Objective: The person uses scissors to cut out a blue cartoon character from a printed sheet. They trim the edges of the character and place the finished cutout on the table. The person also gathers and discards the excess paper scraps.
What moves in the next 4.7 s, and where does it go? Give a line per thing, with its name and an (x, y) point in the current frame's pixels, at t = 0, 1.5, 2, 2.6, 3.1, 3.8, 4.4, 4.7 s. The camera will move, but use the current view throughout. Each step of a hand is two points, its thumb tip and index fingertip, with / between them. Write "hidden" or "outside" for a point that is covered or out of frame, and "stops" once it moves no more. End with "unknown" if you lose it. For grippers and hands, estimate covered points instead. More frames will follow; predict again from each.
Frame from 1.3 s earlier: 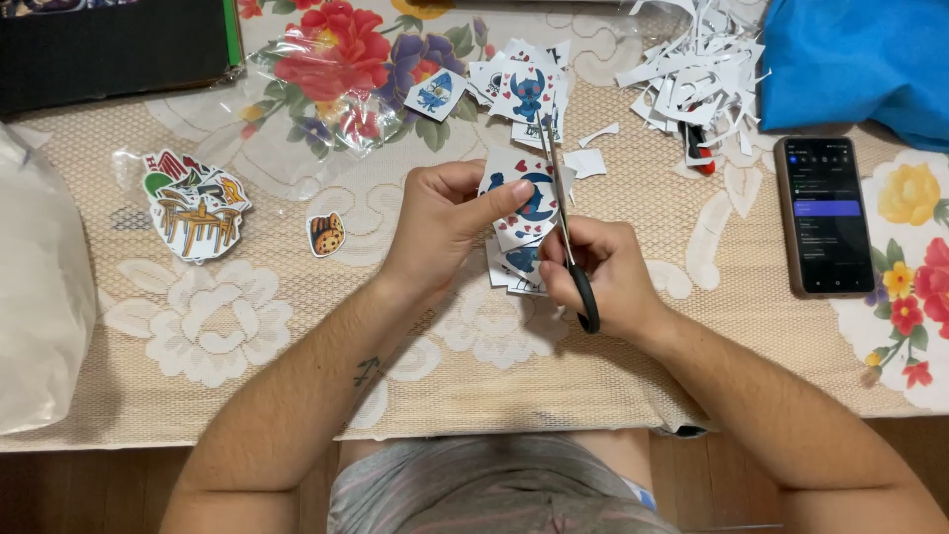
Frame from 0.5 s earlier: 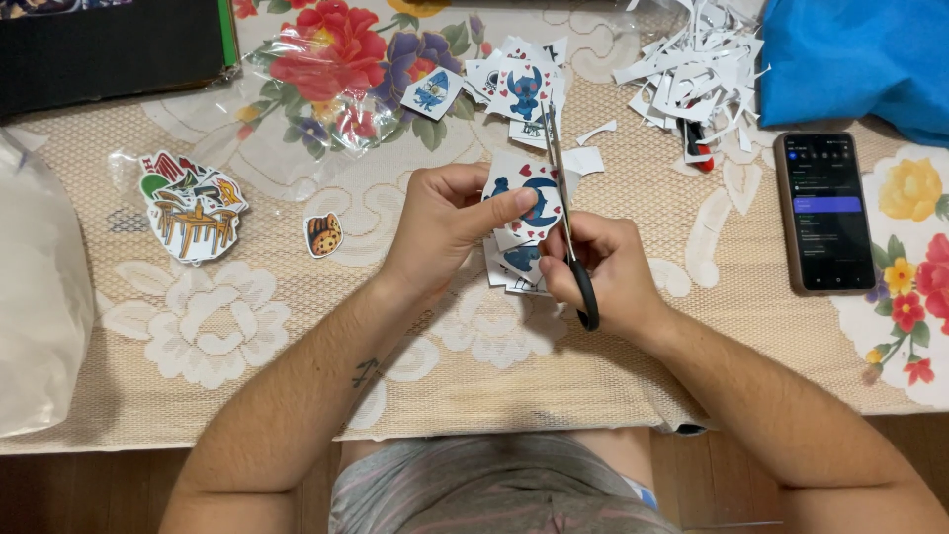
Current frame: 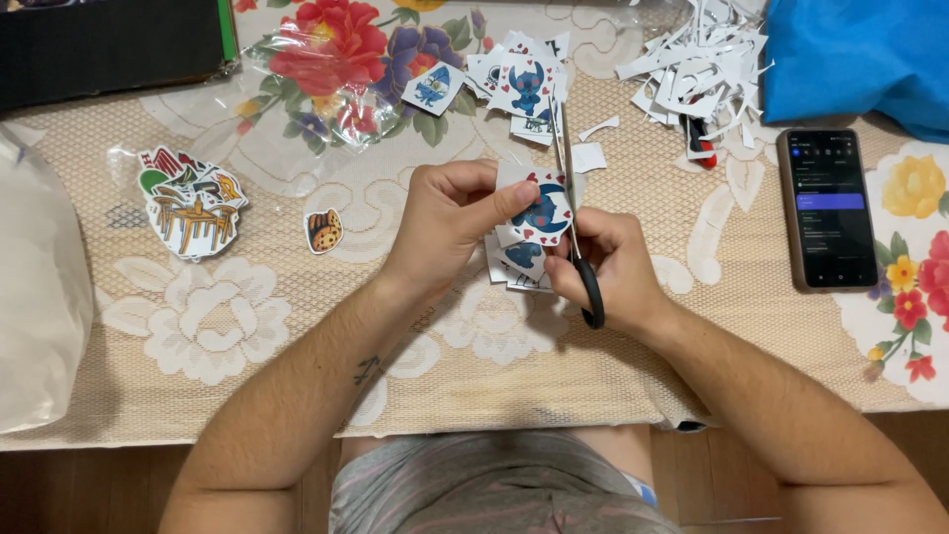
black-handled scissors: (574, 231) (576, 230) (567, 234) (555, 237) (651, 159) (572, 229) (561, 234) (560, 234)
blue Stitch sticker with hearts: (534, 202) (534, 201) (517, 195) (495, 185) (506, 181) (504, 177) (515, 191) (515, 191)
left hand: (528, 190)/(526, 191) (538, 183)/(534, 190) (524, 173)/(521, 178) (512, 164)/(507, 169) (511, 159)/(509, 149) (504, 168)/(502, 162) (522, 179)/(514, 184) (520, 180)/(513, 185)
right hand: (537, 261)/(554, 262) (539, 256)/(557, 261) (536, 260)/(553, 263) (527, 272)/(549, 278) (600, 190)/(614, 200) (527, 268)/(547, 248) (520, 264)/(542, 263) (520, 262)/(542, 264)

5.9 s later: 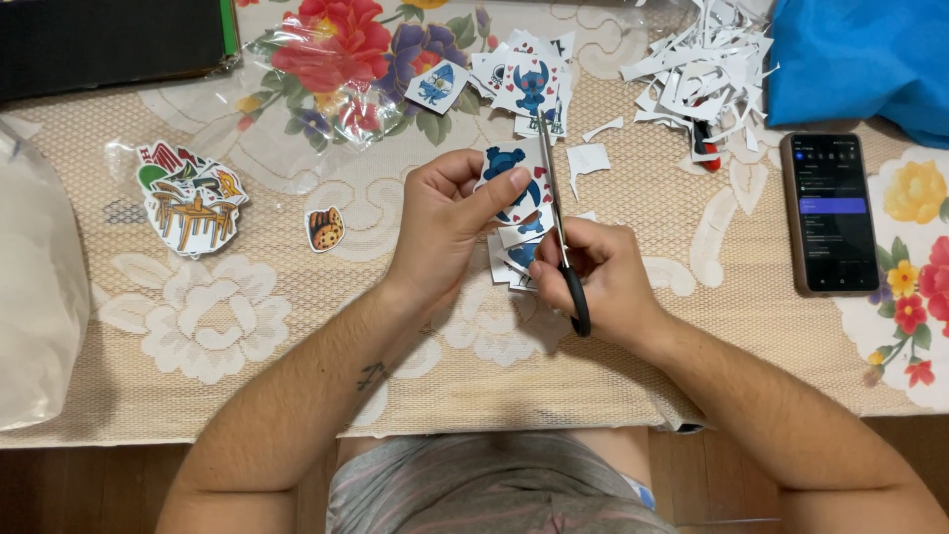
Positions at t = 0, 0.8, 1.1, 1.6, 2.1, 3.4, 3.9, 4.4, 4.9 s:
black-handled scissors: (560, 234) (564, 234) (573, 226) (577, 228) (577, 229) (570, 236) (571, 234) (577, 233) (580, 231)
blue Stitch sticker with hearts: (513, 182) (522, 193) (533, 178) (536, 186) (534, 183) (528, 189) (531, 188) (535, 197) (540, 199)
left hand: (519, 174)/(517, 174) (532, 188)/(528, 185) (559, 206)/(551, 200) (559, 203)/(553, 193) (546, 191)/(542, 187) (535, 186)/(531, 181) (532, 193)/(526, 187) (547, 201)/(541, 187) (566, 215)/(561, 201)

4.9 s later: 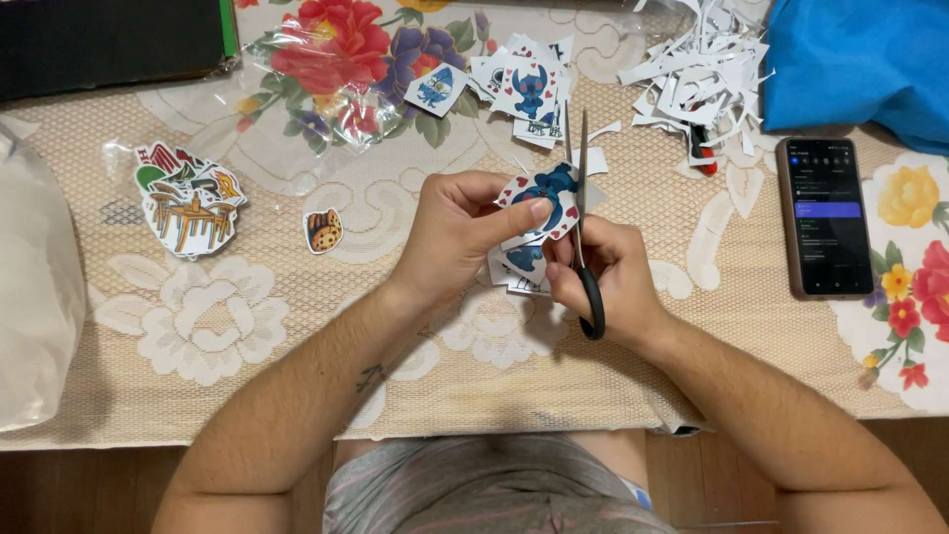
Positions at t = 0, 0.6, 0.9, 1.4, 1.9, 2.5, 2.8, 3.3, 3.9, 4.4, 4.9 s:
black-handled scissors: (578, 234) (580, 233) (579, 232) (577, 235) (576, 236) (574, 239) (573, 240) (572, 238) (570, 242) (563, 244) (557, 247)
blue Stitch sticker with hearts: (540, 202) (548, 207) (549, 210) (550, 222) (546, 218) (542, 219) (541, 219) (537, 215) (524, 207) (512, 205) (504, 197)
left hand: (565, 218)/(560, 205) (563, 231)/(559, 213) (572, 239)/(567, 218) (560, 211)/(559, 205) (552, 204)/(551, 199) (548, 207)/(547, 199) (549, 206)/(548, 199) (549, 205)/(545, 198) (535, 192)/(533, 182) (530, 183)/(528, 177) (525, 179)/(521, 176)
right hand: (540, 266)/(560, 267) (543, 261)/(559, 269) (540, 258)/(555, 265) (539, 264)/(553, 264) (539, 263)/(555, 271) (538, 268)/(557, 274) (540, 270)/(559, 273) (534, 267)/(556, 273) (526, 273)/(546, 276) (526, 279)/(544, 280) (523, 284)/(543, 285)

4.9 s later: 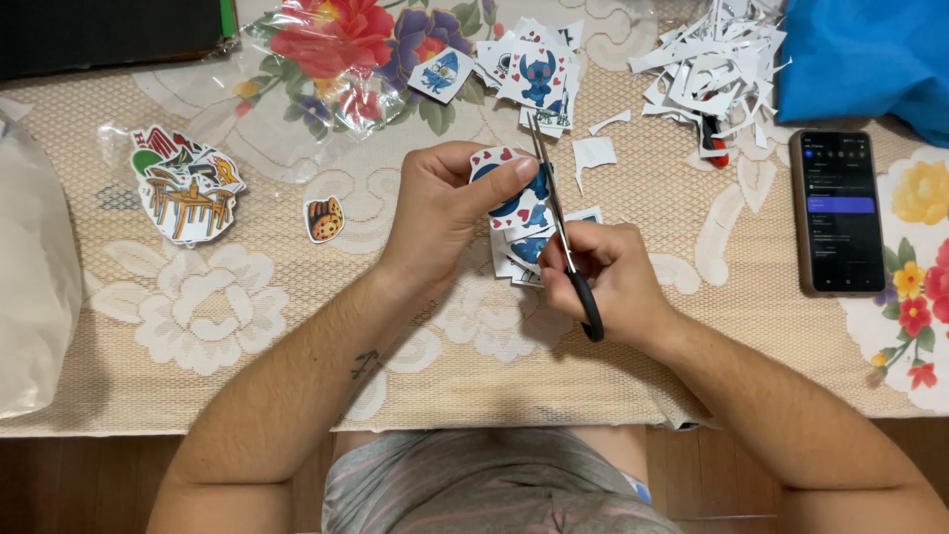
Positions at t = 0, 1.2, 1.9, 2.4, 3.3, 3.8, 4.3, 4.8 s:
black-handled scissors: (564, 239) (575, 236) (578, 235) (577, 233) (574, 231) (656, 170) (753, 113) (740, 122)
blue Stitch sticker with hearts: (510, 187) (531, 209) (535, 212) (540, 214) (526, 199) (385, 157) (318, 219) (318, 225)
left hand: (533, 168)/(528, 166) (554, 194)/(550, 182) (557, 199)/(555, 185) (556, 203)/(555, 190) (543, 179)/(543, 171) (414, 144)/(403, 131) (331, 206)/(309, 154) (516, 226)/(499, 177)
right hand: (528, 276)/(548, 278) (541, 269)/(557, 268) (539, 265)/(559, 269) (536, 263)/(557, 269) (536, 259)/(555, 264) (621, 199)/(622, 207) (740, 112)/(737, 65) (691, 104)/(710, 99)

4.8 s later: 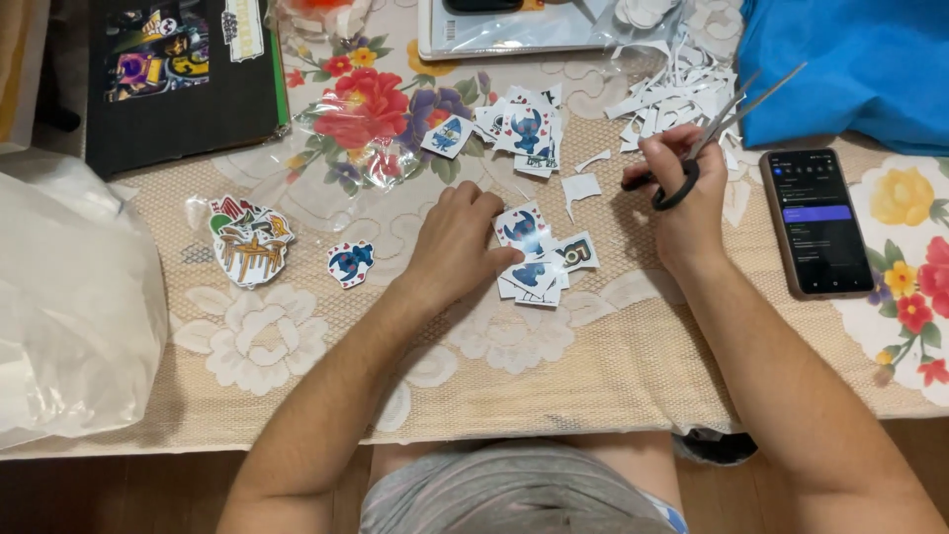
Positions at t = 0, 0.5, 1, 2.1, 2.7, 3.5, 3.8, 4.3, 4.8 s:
black-handled scissors: (697, 148) (626, 197) (583, 206) (719, 136) (749, 133) (811, 121) (758, 124) (570, 213) (474, 264)
square blue Stitch sticker with hearts: (523, 231) (496, 209) (516, 194) (663, 117) (702, 101) (762, 82) (698, 105) (532, 210) (488, 240)
small squarish white paper scrap: (580, 187) (580, 187) (580, 187) (580, 187) (591, 183) (600, 151) (622, 122) (616, 131) (616, 131)
left hand: (516, 252)/(499, 212) (491, 214)/(487, 201) (498, 200)/(501, 192) (564, 149)/(585, 140) (569, 192)/(562, 205) (585, 177)/(581, 122) (623, 145)/(623, 82) (537, 174)/(539, 187) (483, 215)/(481, 225)
right hand: (650, 138)/(671, 133) (562, 216)/(602, 138) (534, 231)/(561, 179) (683, 123)/(710, 122) (723, 107)/(749, 110) (784, 90)/(807, 99) (718, 110)/(739, 107) (548, 253)/(550, 195) (673, 177)/(679, 177)

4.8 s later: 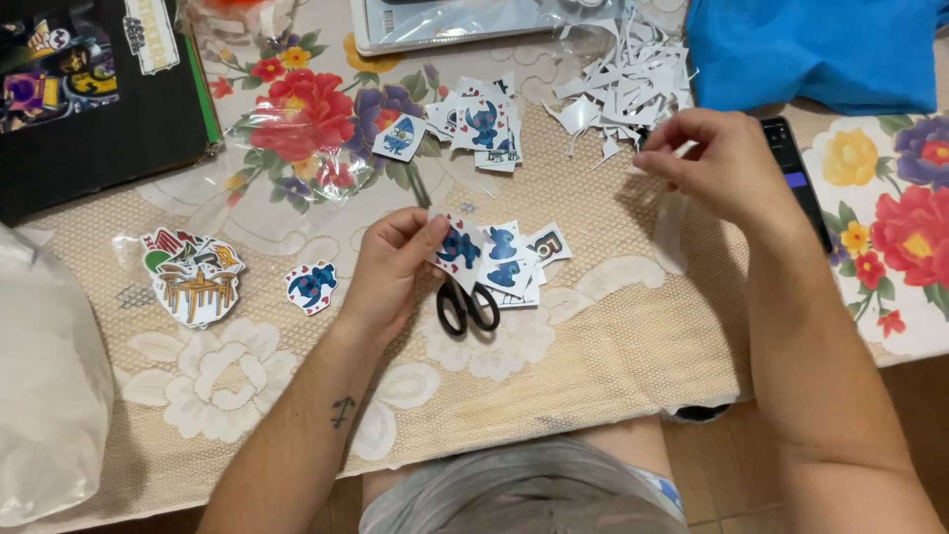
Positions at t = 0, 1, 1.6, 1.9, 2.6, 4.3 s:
square blue Stitch sticker with hearts: (457, 248) (439, 244) stops
red and black utility knife: (647, 142) (726, 50) (728, 57) (577, 197) (543, 222) (543, 222)
left hand: (448, 222)/(447, 233) (432, 213)/(428, 225) (431, 212)/(433, 221) (431, 212)/(433, 220) (432, 214)/(429, 227) (441, 211)/(439, 216)
right hand: (637, 161)/(643, 161) (753, 11)/outside (824, 24)/(851, 7) (639, 215)/(644, 200) (579, 95)/(645, 6) unknown

